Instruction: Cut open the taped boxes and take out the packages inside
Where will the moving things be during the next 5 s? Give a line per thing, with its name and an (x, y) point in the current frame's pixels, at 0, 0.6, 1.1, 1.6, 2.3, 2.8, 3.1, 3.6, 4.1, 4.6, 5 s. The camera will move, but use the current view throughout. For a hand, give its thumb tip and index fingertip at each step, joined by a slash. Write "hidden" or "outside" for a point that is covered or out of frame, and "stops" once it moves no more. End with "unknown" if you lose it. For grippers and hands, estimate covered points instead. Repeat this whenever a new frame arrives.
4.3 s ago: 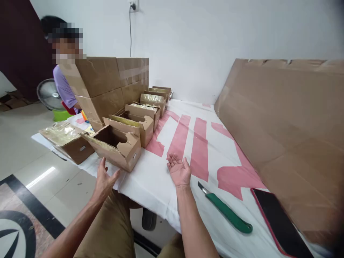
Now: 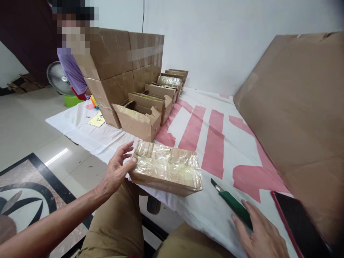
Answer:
taped cardboard box: (167, 169) (168, 169) (165, 168) (162, 170) (166, 171) (168, 172) (168, 172) (168, 173) (172, 173) (174, 175) (166, 180)
green utility knife: (232, 203) (238, 200) (180, 171) (164, 162) (196, 168) (202, 171) (216, 174) (236, 183) (226, 205) stops
left hand: (135, 155)/(133, 142) (139, 162)/(145, 152) (138, 163)/(141, 147) (137, 165)/(139, 147) (138, 164)/(140, 148) (139, 165)/(141, 148) (139, 165)/(141, 148) (137, 160)/(131, 145) (146, 172)/(149, 174) (147, 167)/(159, 160) (138, 200)/(150, 200)
right hand: (236, 213)/(238, 202) (246, 215)/(240, 203) (188, 176)/(184, 170) (174, 165)/(173, 163) (202, 164)/(209, 171) (219, 172)/(219, 181) (228, 175)/(232, 185) (242, 187)/(237, 185) (226, 190)/(220, 181) (201, 160)/(197, 154) (195, 175)/(187, 162)

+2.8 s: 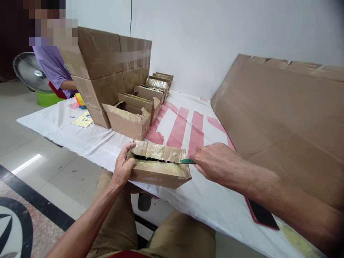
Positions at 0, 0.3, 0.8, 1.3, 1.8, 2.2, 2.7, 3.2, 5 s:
green utility knife: (188, 161) (198, 162) (213, 170) (206, 188) stops
small green and white package: hidden hidden hidden hidden hidden (160, 167) (160, 167) (158, 166) (122, 137)
left hand: (134, 161)/(134, 146) (134, 161)/(135, 146) (131, 156)/(125, 143) (141, 166)/(144, 168) (142, 161)/(153, 154) (136, 191)/(146, 189) (137, 191)/(146, 188) (137, 193)/(148, 191) (115, 142)/(122, 135)
right hand: (200, 161)/(201, 168) (207, 163)/(210, 170) (217, 172)/(214, 172) (206, 176)/(202, 169) (188, 151)/(184, 147) (183, 164)/(176, 154) (175, 140)/(173, 136) (166, 155)/(163, 156) unknown

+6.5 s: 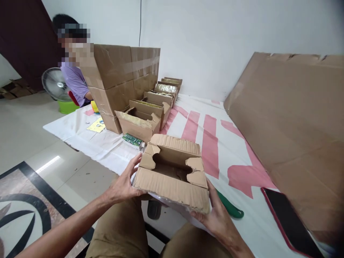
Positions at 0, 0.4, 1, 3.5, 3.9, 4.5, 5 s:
taped cardboard box: (172, 172) (177, 169) (176, 174) (137, 136) stops
left hand: (146, 192)/(140, 154) (154, 173)/(143, 148) (148, 166)/(144, 154) (140, 149)/(124, 139) (143, 178)/(147, 171) (144, 179)/(150, 172) (143, 180)/(150, 172)
right hand: (190, 206)/(202, 174) (228, 167)/(212, 141) (194, 190)/(202, 163) (149, 167)/(153, 156) (151, 166)/(151, 159) (147, 170)/(142, 169) (147, 170)/(142, 171)

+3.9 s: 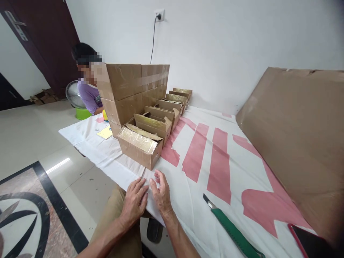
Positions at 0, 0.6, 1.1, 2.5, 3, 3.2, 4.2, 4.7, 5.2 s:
small white label sticker: hidden hidden hidden (157, 156) (164, 157) (173, 148) (175, 147) (209, 175) (261, 219)
left hand: (143, 192)/(148, 185) (144, 193)/(151, 186) (143, 194)/(151, 187) (143, 162)/(132, 151) stops
right hand: (152, 179)/(153, 171) (148, 183)/(143, 182) (148, 183)/(143, 184) (160, 164)/(158, 157) (168, 158)/(164, 155) (173, 149)/(171, 147) (178, 146)/(177, 148) (281, 231)/(270, 226) (278, 229)/(263, 221)

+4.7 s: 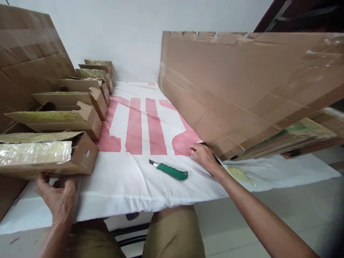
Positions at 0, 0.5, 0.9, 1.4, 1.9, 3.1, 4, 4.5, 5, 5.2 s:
open cardboard box: (59, 120) (59, 120) (59, 120) (59, 120) (59, 120) hidden hidden (71, 104) stops
taped cardboard box: hidden (42, 156) (51, 152) (50, 153) (51, 154) hidden hidden (63, 132) stops
green utility knife: (169, 170) (169, 170) (159, 167) (151, 169) (129, 168) stops
small white label sticker: (148, 140) (183, 149) stops
right hand: (191, 149)/(187, 150) (190, 150)/(184, 149) (162, 170)/(159, 164) (158, 170)/(154, 165) (135, 166)/(133, 160) (136, 167)/(135, 165) (136, 167)/(134, 165) (136, 167)/(134, 164) stops

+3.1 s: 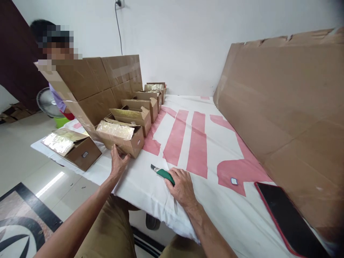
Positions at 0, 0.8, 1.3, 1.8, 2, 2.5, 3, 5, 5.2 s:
taped cardboard box: (71, 148) (71, 148) (71, 148) (71, 148) (71, 148) (73, 146) (107, 156) (167, 177) (173, 178)
green utility knife: (164, 174) (164, 174) (164, 174) (163, 174) (163, 173) (168, 168) (161, 171) hidden (192, 161)
right hand: (167, 177)/(166, 175) (167, 177)/(166, 174) (167, 177)/(166, 174) (167, 177)/(166, 173) (167, 176)/(167, 171) (171, 170)/(176, 165) (134, 173)/(134, 165) unknown

